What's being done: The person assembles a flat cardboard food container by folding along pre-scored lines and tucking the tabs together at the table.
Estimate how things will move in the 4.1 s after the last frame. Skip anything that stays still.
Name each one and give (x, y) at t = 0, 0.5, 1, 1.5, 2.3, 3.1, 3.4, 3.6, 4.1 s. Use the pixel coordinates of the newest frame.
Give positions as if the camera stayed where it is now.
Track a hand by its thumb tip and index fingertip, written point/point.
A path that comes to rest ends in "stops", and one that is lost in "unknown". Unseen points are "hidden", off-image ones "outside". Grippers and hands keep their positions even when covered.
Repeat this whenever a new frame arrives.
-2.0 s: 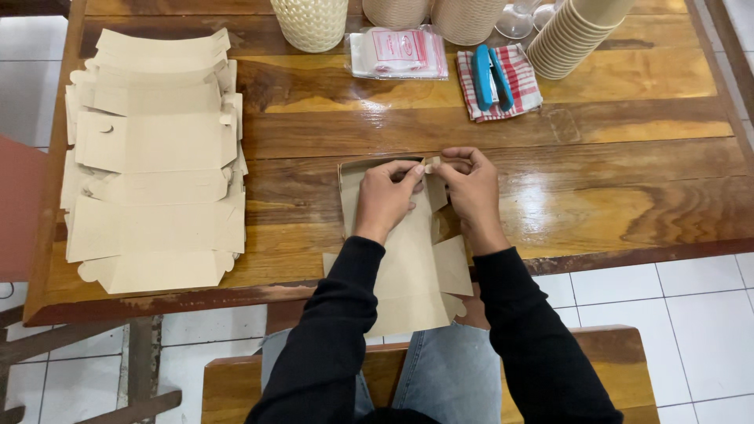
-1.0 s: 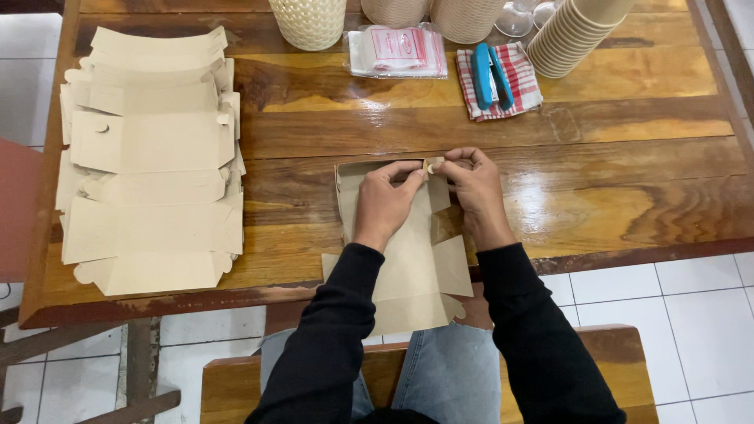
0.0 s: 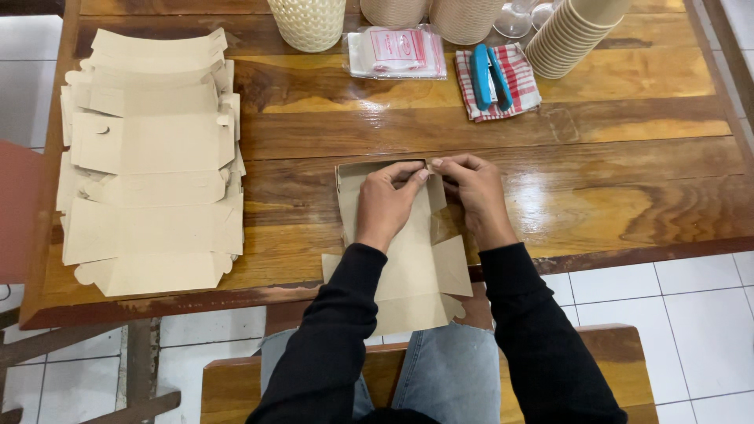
brown cardboard food container: (402, 241) (402, 241) (402, 242) (402, 241) (395, 242) (393, 239) (391, 237) stops
left hand: (425, 173)/(424, 164) (424, 169)/(423, 159) (420, 172)/(422, 163) (421, 182)/(417, 169) (358, 256)/(321, 235) (344, 269)/(323, 231) (333, 271)/(318, 229) (325, 266)/(307, 222) (355, 262)/(348, 244)
right hand: (431, 164)/(438, 162) (426, 162)/(435, 157) (427, 166)/(437, 154) (424, 161)/(434, 157) (423, 160)/(434, 155) (359, 223)/(359, 201) (364, 224)/(361, 200) (362, 225)/(360, 203) (348, 214)/(352, 207)

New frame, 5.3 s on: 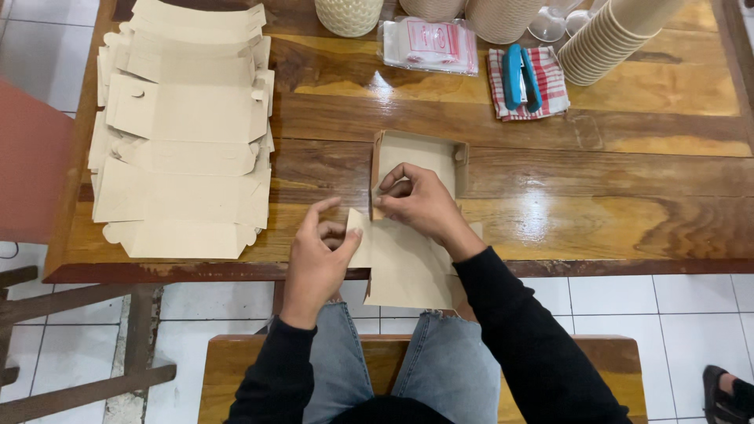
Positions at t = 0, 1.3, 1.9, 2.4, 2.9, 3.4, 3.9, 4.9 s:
brown cardboard food container: (415, 221) (415, 227) (418, 223) (423, 213) (439, 219) (437, 215) (435, 212) (423, 205)
left hand: (355, 235)/(337, 201) (379, 231)/(378, 232) (375, 198)/(359, 161) (374, 206)/(351, 157) (377, 225)/(360, 169) (384, 228)/(380, 190) (392, 222)/(386, 216) (379, 208)/(375, 206)
right hand: (376, 204)/(381, 190) (372, 199)/(373, 198) (361, 265)/(370, 242) (402, 253)/(409, 232) (401, 242)/(404, 231) (394, 237)/(394, 221) stops

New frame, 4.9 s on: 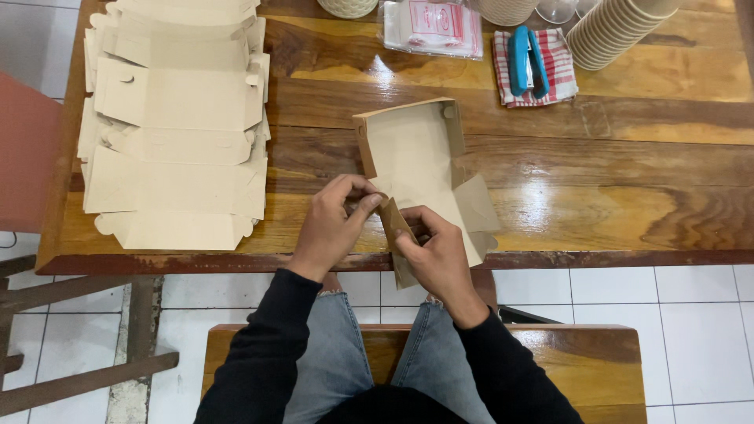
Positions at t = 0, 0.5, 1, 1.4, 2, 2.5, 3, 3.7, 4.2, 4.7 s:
brown cardboard food container: (424, 194) (430, 196) (434, 198) (435, 201) (422, 189) (423, 189) (410, 183) (418, 183) (426, 195) (423, 197)
left hand: (379, 198)/(375, 196) (388, 213)/(382, 205) (389, 213)/(387, 212) (382, 216)/(383, 215) (388, 217)/(388, 216) (383, 216)/(384, 220) (380, 202)/(376, 196) (382, 213)/(385, 202) (399, 218)/(369, 196) (381, 223)/(358, 178)
right hand: (400, 231)/(393, 216) (397, 229)/(392, 213) (399, 228)/(396, 210) (392, 229)/(389, 217) (406, 230)/(397, 208) (398, 232)/(394, 204) (398, 231)/(396, 210) (392, 224)/(393, 198) (386, 224)/(379, 201) (380, 185)/(385, 178)

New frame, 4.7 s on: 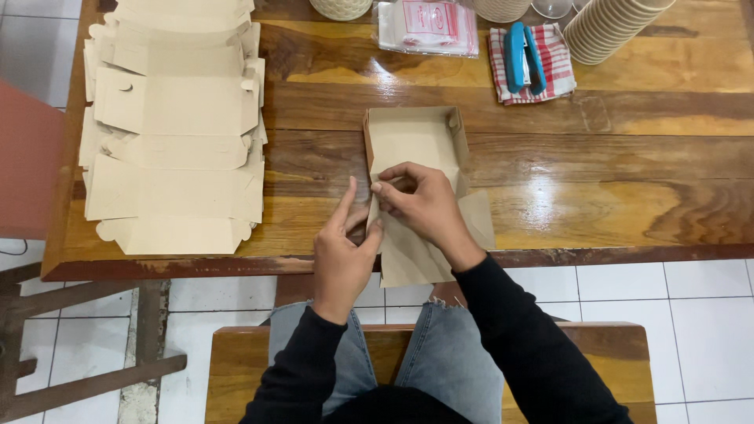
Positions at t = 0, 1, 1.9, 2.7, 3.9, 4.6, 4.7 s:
left hand: (376, 225)/(353, 180) (354, 222)/(300, 180) (349, 212)/(286, 178) (344, 203)/(287, 179) (362, 208)/(358, 199) (343, 214)/(354, 201) (355, 219)/(358, 200)
right hand: (375, 187)/(380, 180) (372, 199)/(357, 179) (371, 198)/(364, 201) (374, 203)/(379, 207) (364, 207)/(362, 203) stops

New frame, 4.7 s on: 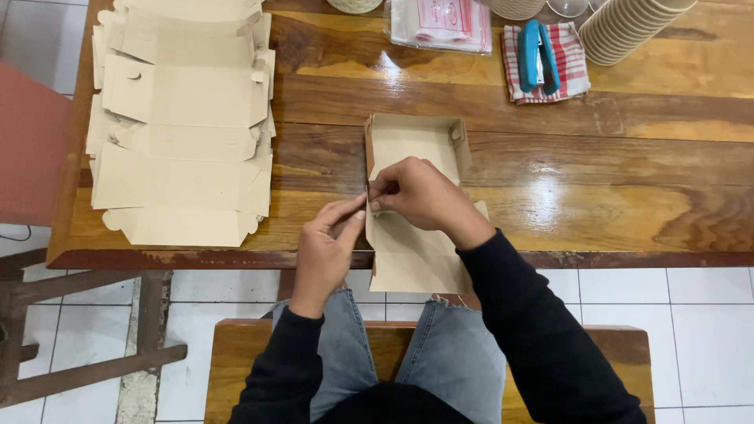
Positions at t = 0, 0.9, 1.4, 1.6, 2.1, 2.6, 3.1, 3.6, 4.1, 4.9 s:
brown cardboard food container: (417, 204) (425, 200) (428, 203) (427, 199) (433, 196) (435, 198) (424, 179) (422, 172) (428, 170) (427, 168)
left hand: (363, 215)/(366, 196) (371, 210)/(372, 194) (373, 222)/(338, 173) (379, 218)/(339, 174) (388, 213)/(375, 180) (384, 210)/(379, 190) (379, 204)/(373, 188) (380, 208)/(374, 193) stops
right hand: (376, 205)/(373, 202) (380, 206)/(379, 185) (373, 199)/(381, 201) (376, 194)/(380, 192) (381, 211)/(400, 183) (384, 229)/(402, 193) (383, 216)/(390, 187) (390, 216)/(397, 202) (385, 225)/(390, 211) (386, 221)/(386, 205)

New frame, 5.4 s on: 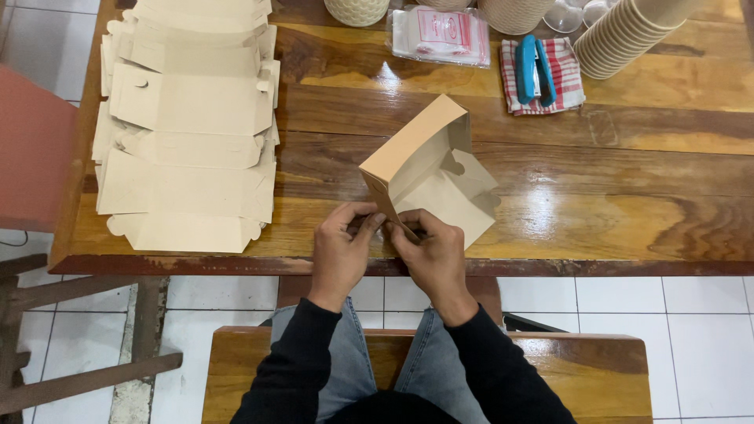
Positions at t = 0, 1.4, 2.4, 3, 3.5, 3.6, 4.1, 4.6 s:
left hand: (381, 214)/(378, 208) (394, 203)/(380, 187) (399, 227)/(382, 187) (398, 225)/(379, 187) (404, 223)/(388, 189) (403, 225)/(394, 195) (469, 247)/(456, 193) (470, 221)/(453, 173)
right hand: (395, 225)/(393, 222) (403, 264)/(413, 256) (389, 265)/(411, 231) (494, 180)/(520, 157) (475, 189)/(483, 171) (477, 193)/(489, 167) (463, 198)/(468, 177) (463, 183)/(465, 179)

